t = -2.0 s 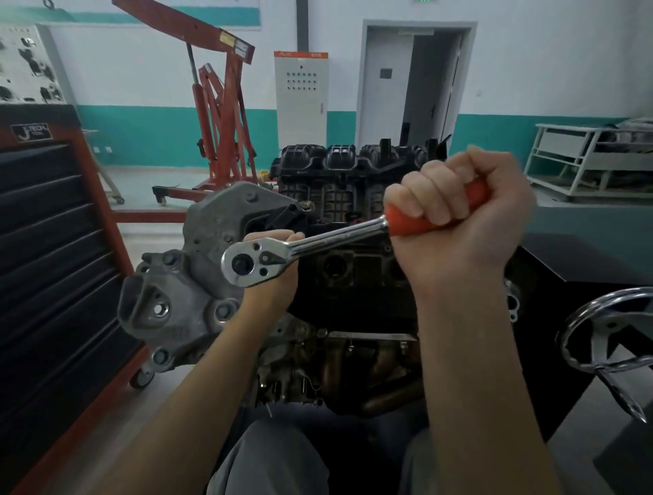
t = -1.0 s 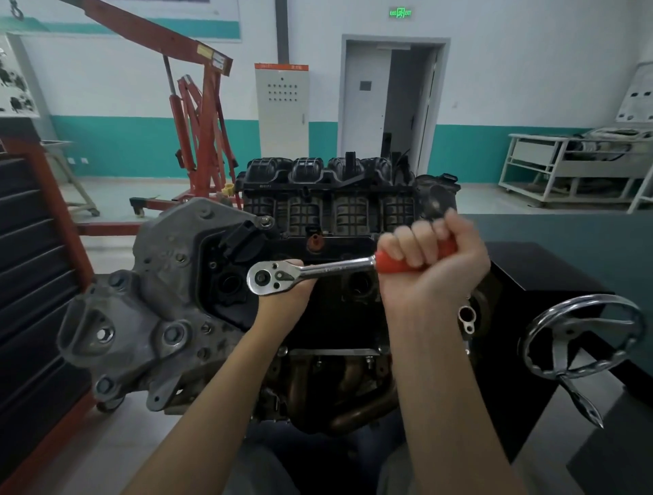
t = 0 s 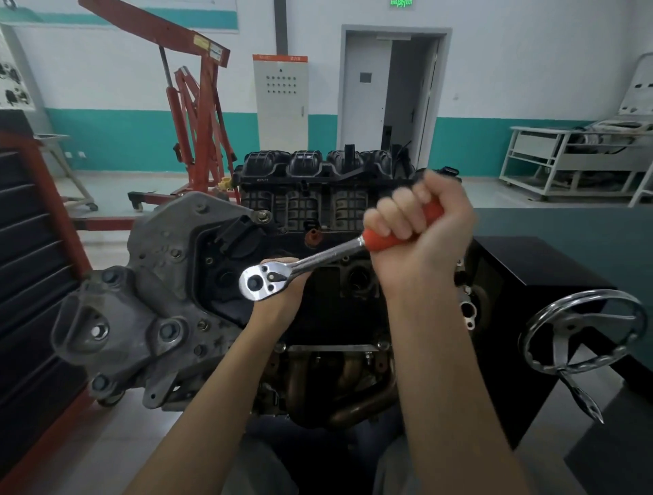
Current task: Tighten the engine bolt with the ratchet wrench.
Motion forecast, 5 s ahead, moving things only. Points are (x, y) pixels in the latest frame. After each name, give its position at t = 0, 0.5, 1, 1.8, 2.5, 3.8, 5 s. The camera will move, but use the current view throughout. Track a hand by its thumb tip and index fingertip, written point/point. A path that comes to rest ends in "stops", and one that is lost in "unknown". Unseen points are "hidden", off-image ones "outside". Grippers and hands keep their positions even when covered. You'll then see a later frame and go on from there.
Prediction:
chrome ratchet wrench with red handle: (341, 250) (335, 230) (344, 264) (342, 237) (340, 233) (346, 248) (349, 295)
right hand: (412, 176)/(426, 204) (391, 144)/(410, 165) (431, 207)/(440, 239) (397, 150)/(415, 174) (397, 149)/(416, 172) (415, 174)/(431, 201) (450, 268)/(453, 300)

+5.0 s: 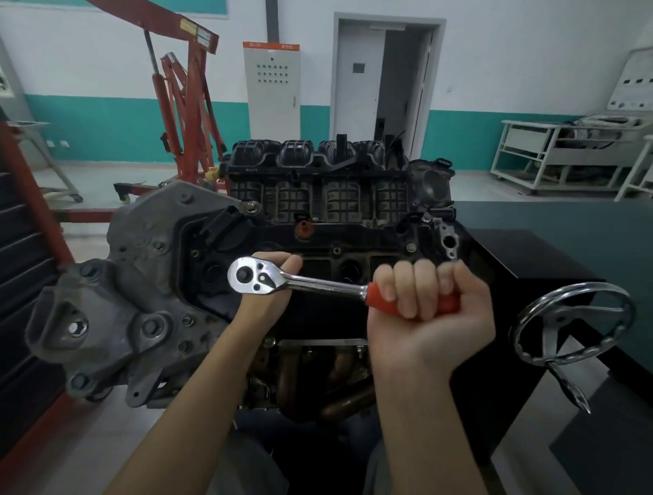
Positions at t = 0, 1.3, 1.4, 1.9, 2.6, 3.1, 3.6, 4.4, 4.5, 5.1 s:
chrome ratchet wrench with red handle: (341, 289) (346, 282) (344, 288) (346, 253) (347, 261) (339, 231) (344, 280) (346, 237) (338, 224) (354, 222)
left hand: (303, 259)/(282, 281) (306, 257)/(282, 282) (302, 257)/(283, 280) (303, 261)/(292, 273) (298, 263)/(290, 283) (304, 258)/(290, 273) (301, 265)/(282, 280) (307, 258)/(290, 277) (309, 257)/(290, 276) (302, 245)/(302, 265)
right hand: (445, 261)/(448, 294) (445, 248)/(450, 284) (449, 263)/(452, 299) (428, 194)/(444, 224) (429, 212)/(444, 244) (403, 151)/(424, 172) (441, 244)/(453, 278) (414, 160)/(434, 181) (394, 136)/(415, 155) (418, 146)/(440, 166)

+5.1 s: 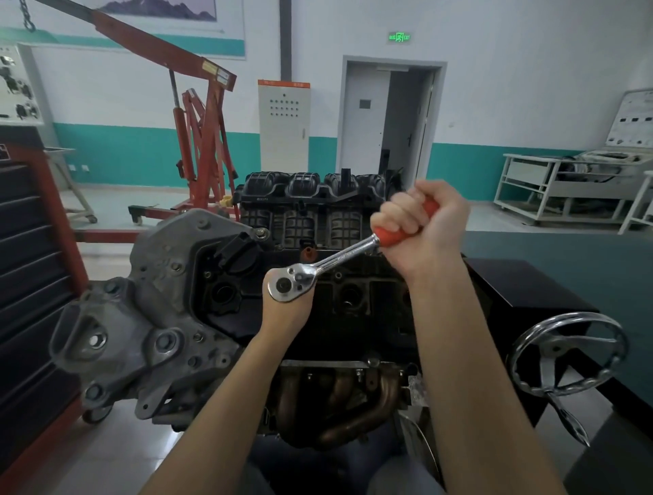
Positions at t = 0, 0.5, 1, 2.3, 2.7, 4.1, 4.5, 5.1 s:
chrome ratchet wrench with red handle: (353, 250) (341, 287) (335, 282) (333, 256) (354, 276) (346, 281) (344, 283) (339, 255)
left hand: (306, 270)/(305, 287) (295, 268)/(288, 284) (293, 274)/(288, 288) (302, 269)/(300, 278) (303, 276)/(293, 293) (298, 279)/(301, 289) (299, 273)/(290, 294) (298, 268)/(295, 277)
right hand: (408, 186)/(426, 204) (428, 263)/(433, 293) (418, 244)/(424, 273) (390, 184)/(406, 207) (430, 228)/(441, 250) (425, 238)/(435, 265) (420, 238)/(431, 268) (393, 181)/(408, 204)

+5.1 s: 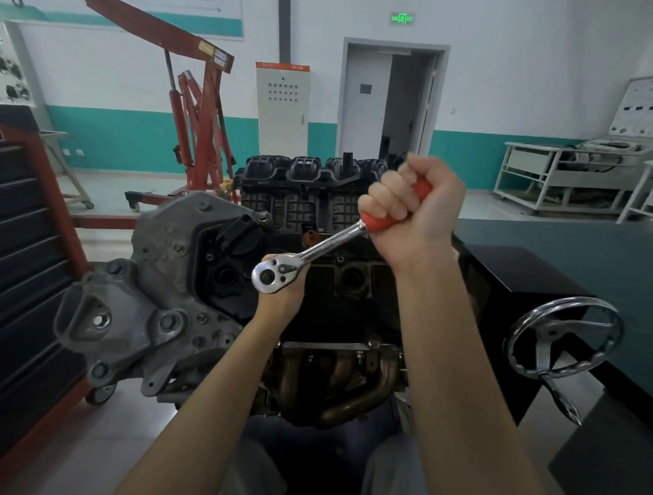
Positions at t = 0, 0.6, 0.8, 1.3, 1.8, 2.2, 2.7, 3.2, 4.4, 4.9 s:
chrome ratchet wrench with red handle: (342, 237) (340, 229) (342, 260) (333, 223) (342, 266) (340, 242) (343, 235) (347, 282) (344, 250) (345, 237)
left hand: (300, 251)/(297, 260) (306, 259)/(294, 275) (298, 259)/(292, 270) (302, 261)/(299, 282) (301, 255)/(290, 277) (305, 256)/(295, 273) (312, 255)/(304, 268) (309, 252)/(293, 276) (299, 258)/(295, 272) (311, 257)/(301, 272)
right hand: (399, 161)/(414, 183) (391, 150)/(408, 169) (421, 213)/(427, 241) (374, 138)/(391, 156) (425, 220)/(433, 249) (399, 168)/(414, 193) (395, 156)/(413, 175) (436, 261)/(439, 290) (410, 189)/(424, 214) (397, 161)/(416, 181)

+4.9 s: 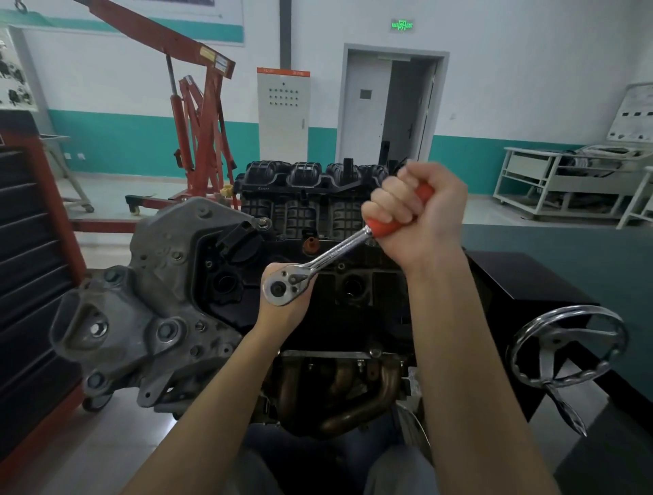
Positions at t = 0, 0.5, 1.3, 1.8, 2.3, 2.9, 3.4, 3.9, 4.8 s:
chrome ratchet wrench with red handle: (347, 245) (349, 296) (351, 275) (346, 295) (338, 243) (338, 242) (346, 288) (345, 300) (351, 288)
left hand: (312, 264)/(301, 279) (306, 269)/(288, 284) (305, 270)/(297, 288) (302, 271)/(290, 287) (303, 262)/(301, 275) (304, 268)/(304, 284) (306, 268)/(287, 285) stops
right hand: (400, 170)/(419, 190) (439, 279)/(445, 308) (429, 231)/(444, 256) (430, 267)/(441, 298) (392, 163)/(412, 182) (393, 164)/(413, 184) (433, 261)/(442, 290) (434, 282)/(439, 312) (436, 266)/(443, 293)

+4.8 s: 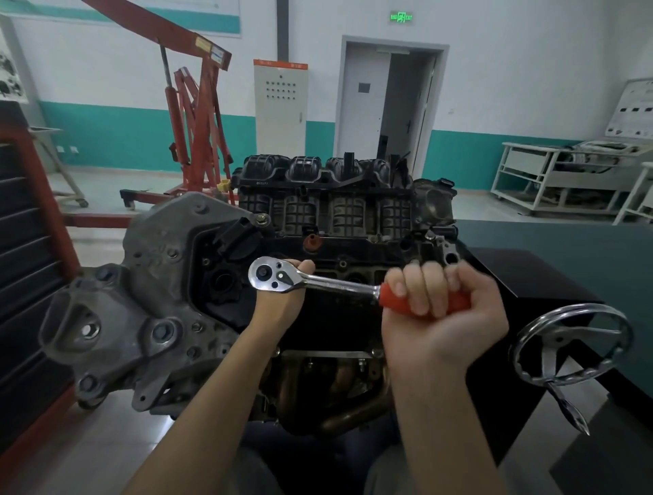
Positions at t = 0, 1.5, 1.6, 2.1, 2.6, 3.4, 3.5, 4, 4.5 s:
chrome ratchet wrench with red handle: (355, 288) (379, 268) (397, 251) (463, 258) (456, 283) (438, 297) (439, 283) (440, 282) (419, 233)
left hand: (312, 262)/(291, 285) (312, 246)/(320, 254) (316, 236)/(326, 249) (386, 249)/(379, 280) (392, 281)/(387, 295) (377, 265)/(365, 297) (378, 266)/(367, 296) (374, 264)/(368, 291) (380, 264)/(378, 294)
right hand: (446, 266)/(454, 295) (488, 236)/(500, 265) (520, 218)/(531, 250) (612, 215)/(625, 251) (587, 246)/(583, 278) (564, 257)/(567, 295) (552, 234)/(562, 269) (556, 234)/(562, 266) (481, 142)/(502, 162)

